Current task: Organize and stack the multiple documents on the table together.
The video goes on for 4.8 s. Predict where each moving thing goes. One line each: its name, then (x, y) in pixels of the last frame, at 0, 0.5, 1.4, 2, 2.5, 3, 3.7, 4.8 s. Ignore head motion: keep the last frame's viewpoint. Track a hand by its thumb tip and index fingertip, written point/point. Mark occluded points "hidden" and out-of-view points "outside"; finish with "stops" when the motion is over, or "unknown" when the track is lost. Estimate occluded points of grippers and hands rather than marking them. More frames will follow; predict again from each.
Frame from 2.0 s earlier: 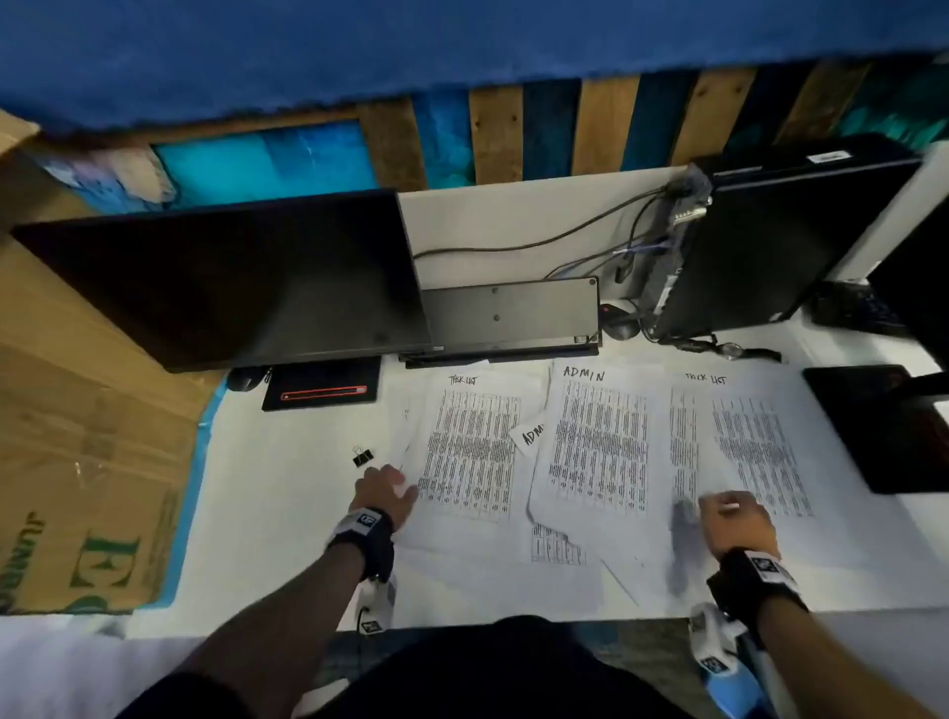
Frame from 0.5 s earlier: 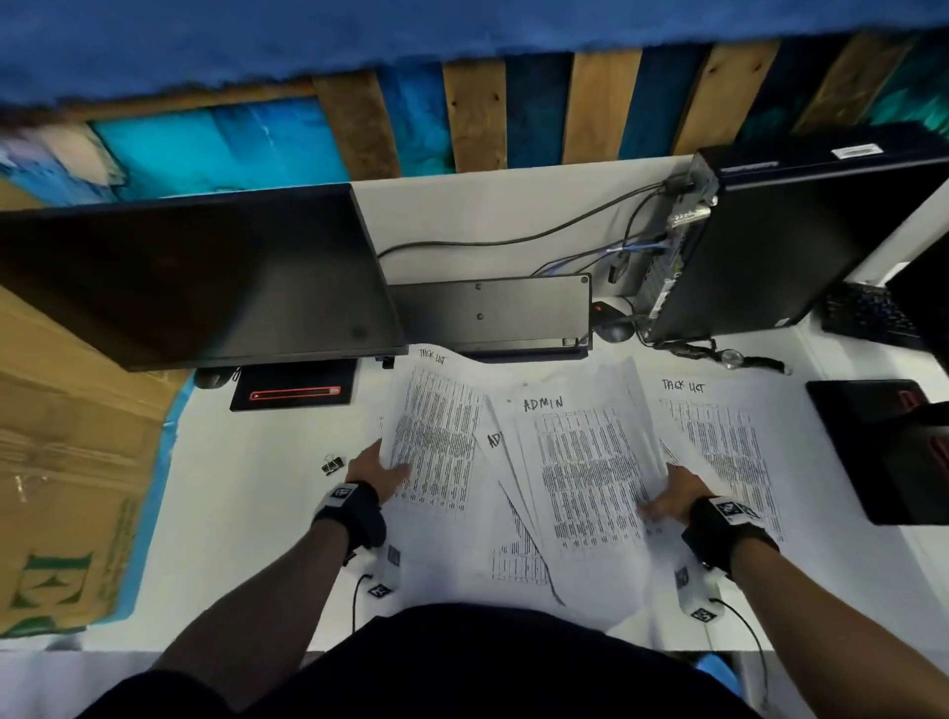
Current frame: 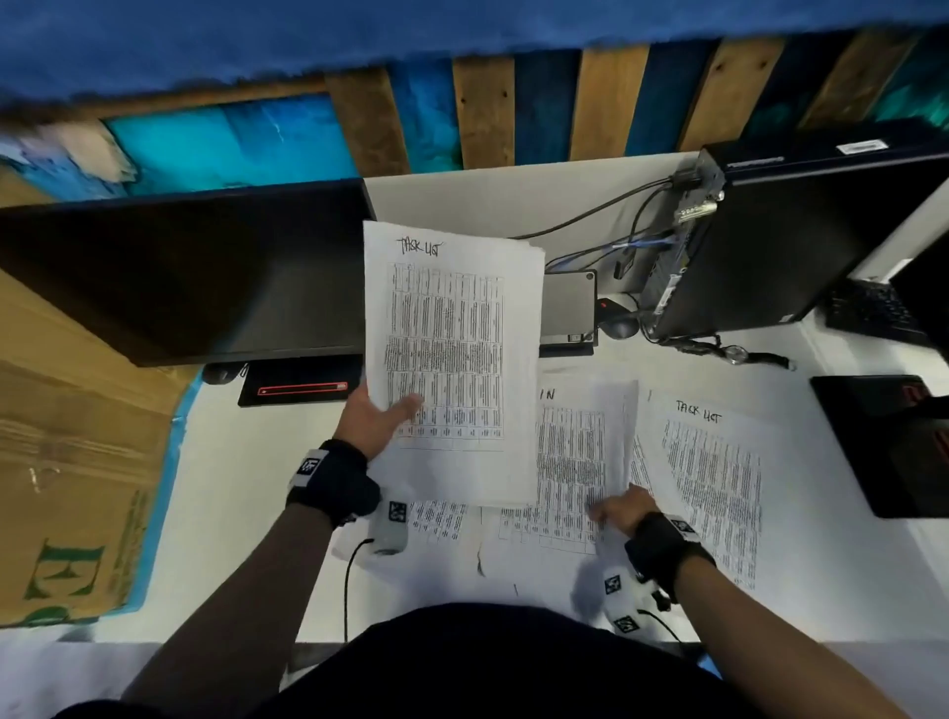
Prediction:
stack of printed paper documents: (512, 437) (534, 472) (551, 473) (527, 475) (548, 466) (520, 467) (518, 482) (491, 485)
left hand: (420, 395)/(391, 376) (506, 479)/(463, 453) (429, 469)/(406, 448) (420, 487)/(406, 464) (420, 486)/(409, 467) (421, 489)/(409, 471) (422, 489)/(406, 469) (429, 440)/(419, 453)
right hand: (591, 519)/(599, 516) (554, 504)/(570, 487) (664, 461)/(731, 467) (639, 435)/(687, 448) (697, 417)/(700, 423) (677, 420)/(679, 424) (616, 480)/(642, 475) (543, 501)/(561, 476)

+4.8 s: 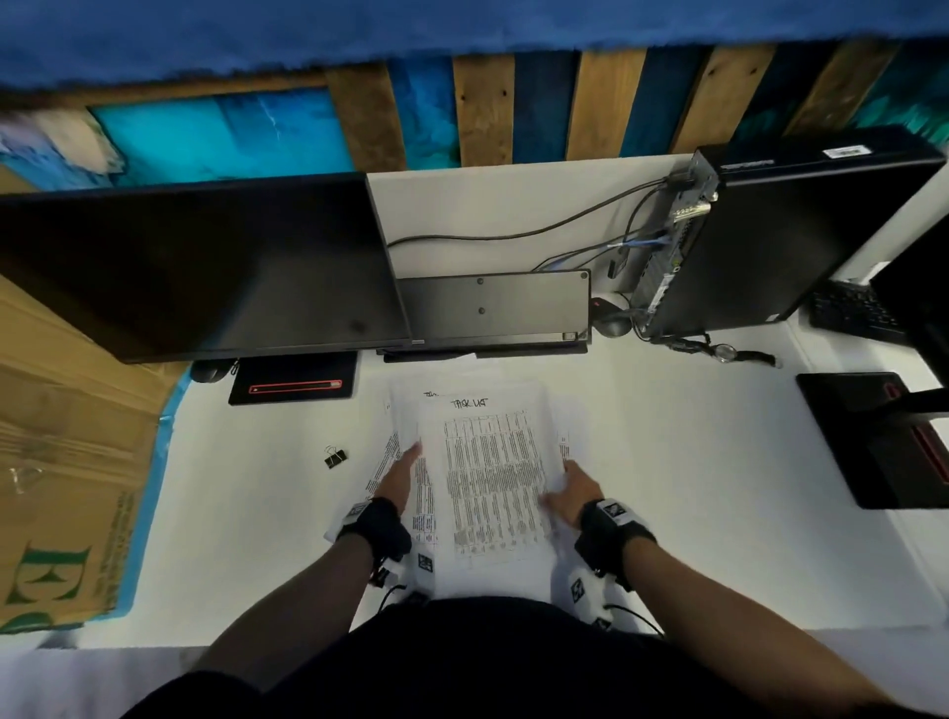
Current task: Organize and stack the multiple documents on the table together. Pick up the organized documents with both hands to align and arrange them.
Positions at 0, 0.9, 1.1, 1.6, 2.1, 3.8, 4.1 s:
stack of printed paper documents: (489, 482) (542, 476) (547, 481) (549, 480) (590, 485) (552, 361) (529, 380)
left hand: (427, 437)/(416, 450) (436, 464)/(392, 443) (444, 483)/(382, 455) (465, 458)/(420, 455) (440, 442)/(423, 442) (482, 379)/(478, 344) (448, 385)/(440, 376)
right hand: (541, 497)/(557, 472) (642, 495)/(658, 497) (643, 502)/(666, 509) (621, 503)/(642, 508) (692, 518)/(696, 525) (612, 379)/(621, 368) (610, 353)/(596, 355)

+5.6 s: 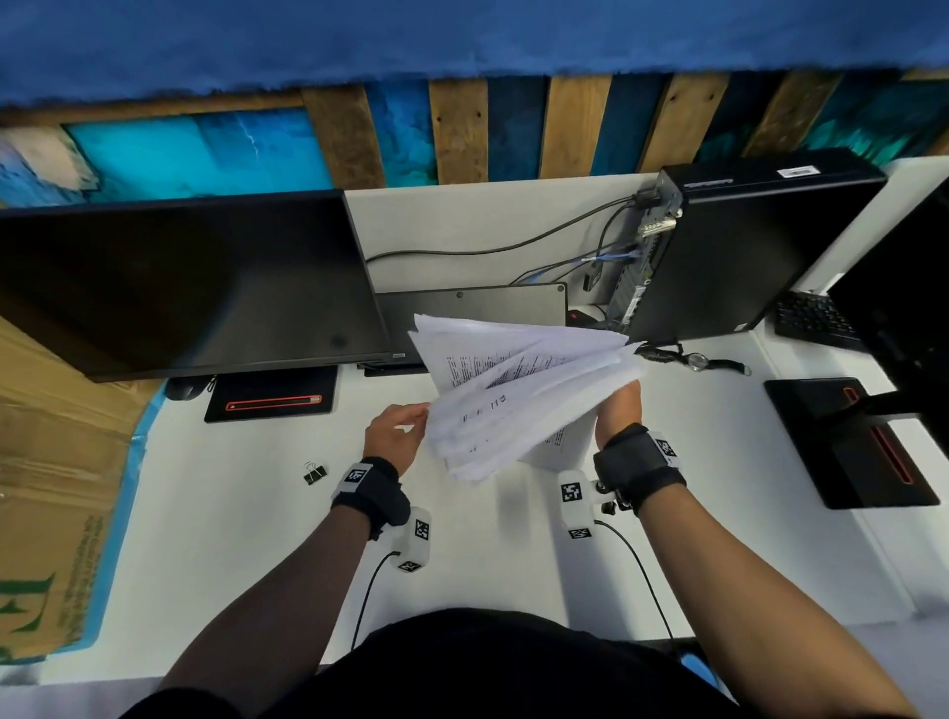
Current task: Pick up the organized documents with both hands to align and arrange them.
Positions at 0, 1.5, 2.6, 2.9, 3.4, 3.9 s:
stack of printed paper documents: (522, 393) (499, 374) (501, 370) (497, 373) (498, 362) (512, 433)
left hand: (426, 425)/(427, 409) (452, 328)/(430, 311) (444, 288)/(434, 308) (425, 276)/(419, 295) (436, 356)/(438, 338) (457, 403)/(452, 391)
right hand: (598, 367)/(588, 357) (554, 350)/(562, 326) (590, 289)/(581, 306) (542, 345)/(551, 327) (588, 364)/(596, 344) (571, 428)/(577, 409)

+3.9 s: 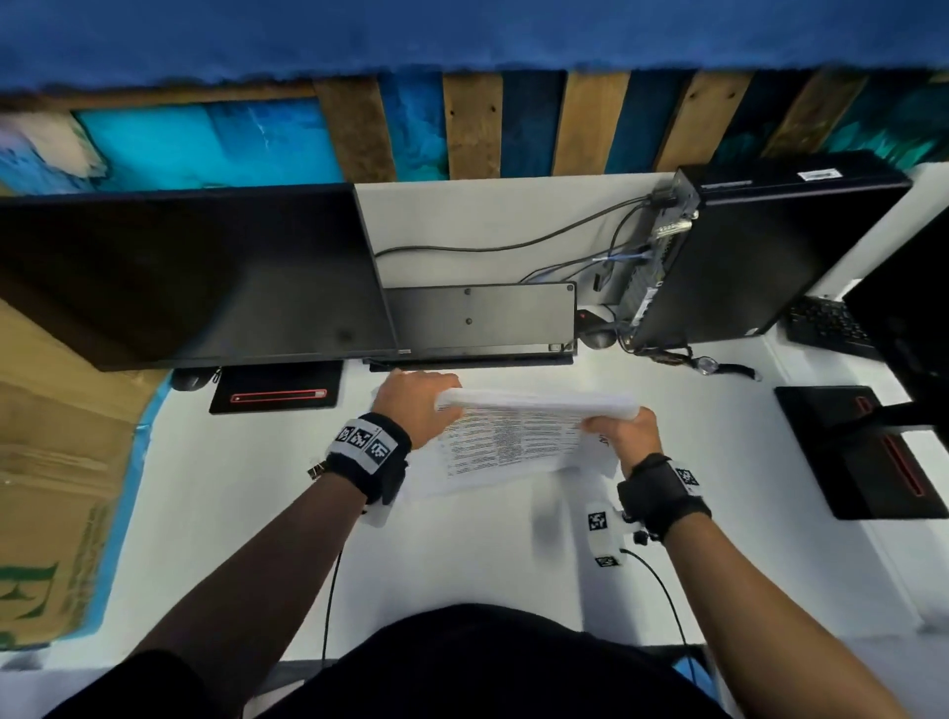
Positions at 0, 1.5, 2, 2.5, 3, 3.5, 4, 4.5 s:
stack of printed paper documents: (519, 434) (502, 411) (493, 397) (494, 399) (503, 406) (506, 423) (504, 433) (503, 437)
left hand: (463, 403)/(459, 390) (405, 352)/(394, 362) (405, 346)/(393, 369) (400, 353)/(393, 370) (410, 420)/(400, 405) (410, 432)/(398, 416) (439, 391)/(424, 402) (461, 370)/(439, 387)
right hand: (578, 431)/(585, 412) (582, 414)/(585, 399) (573, 418)/(580, 397) (584, 395)/(586, 385) (593, 393)/(600, 383) (596, 419)/(598, 403) (599, 436)/(591, 428) (568, 409)/(568, 391)

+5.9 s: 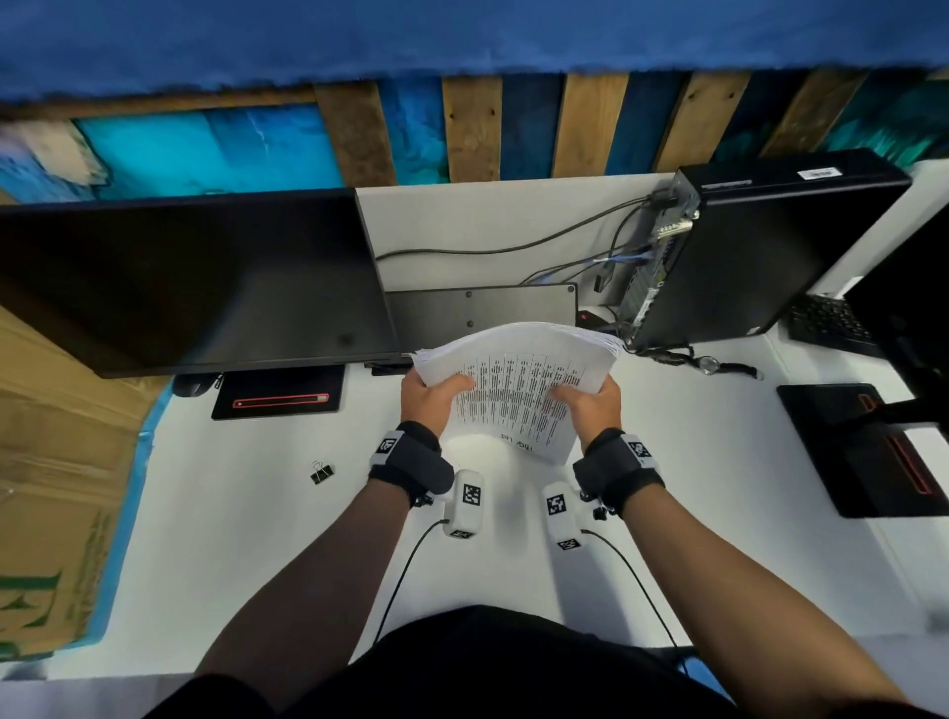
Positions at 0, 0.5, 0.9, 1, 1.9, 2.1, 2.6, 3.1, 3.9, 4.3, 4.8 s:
stack of printed paper documents: (515, 388) (515, 369) (513, 358) (512, 351) (532, 349) (543, 376) (513, 360) (512, 376) (514, 362) stops
left hand: (475, 383)/(467, 363) (483, 367)/(473, 349) (484, 347)/(467, 346) (471, 337)/(451, 340) (443, 401)/(432, 387) (419, 387)/(383, 361) (467, 358)/(450, 344) (463, 382)/(462, 363) (440, 291)/(438, 314) (436, 284)/(443, 304) (476, 320)/(450, 316)
right hand: (550, 396)/(560, 370) (558, 391)/(554, 367) (559, 380)/(556, 360) (565, 370)/(573, 353) (570, 388)/(573, 382) (601, 379)/(598, 378) (573, 351)/(565, 342) (566, 369)/(567, 343) (572, 304)/(580, 314) (587, 278)/(582, 302) (572, 274)/(584, 289)

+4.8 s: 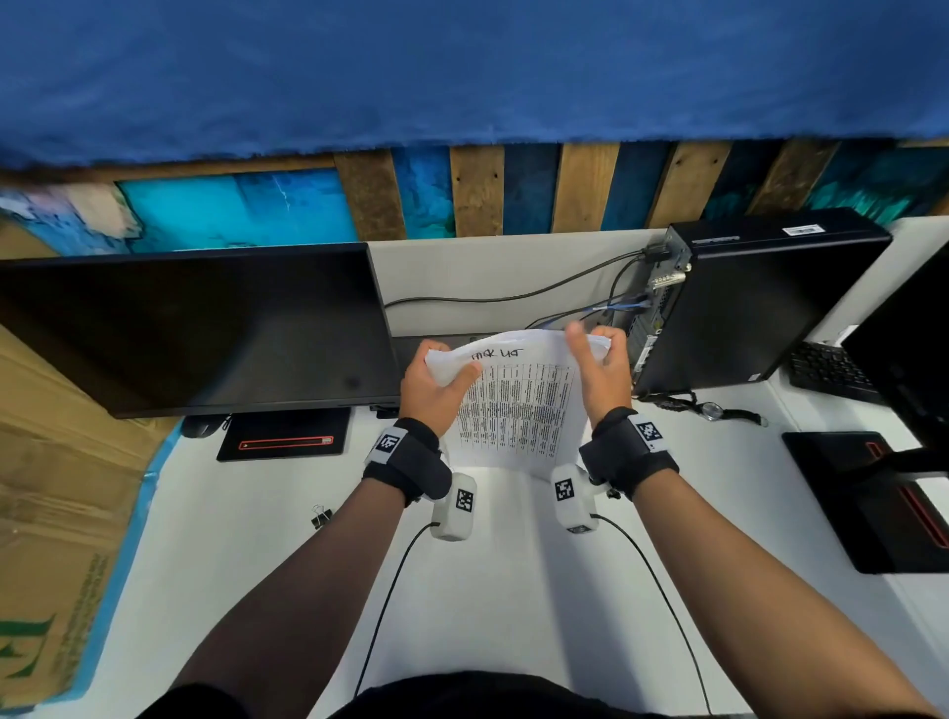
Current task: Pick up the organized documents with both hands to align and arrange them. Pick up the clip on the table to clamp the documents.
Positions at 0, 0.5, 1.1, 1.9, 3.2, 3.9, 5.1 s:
stack of printed paper documents: (515, 400) (510, 390) (490, 421) (231, 509) (292, 525) (467, 505) (448, 506)
black binder clip: (322, 519) (322, 519) (322, 519) hidden (415, 429) (479, 412) (459, 400)
left hand: (478, 365)/(454, 361) (471, 353)/(442, 359) (448, 412)/(438, 395) (159, 433)/(169, 430) (268, 442)/(276, 448) (456, 424)/(454, 441) (433, 424)/(431, 445)
right hand: (569, 323)/(583, 336) (562, 367)/(583, 352) (530, 390)/(524, 369) (308, 465)/(289, 449) (425, 428)/(434, 422) (484, 419)/(486, 394) (463, 412)/(478, 399)

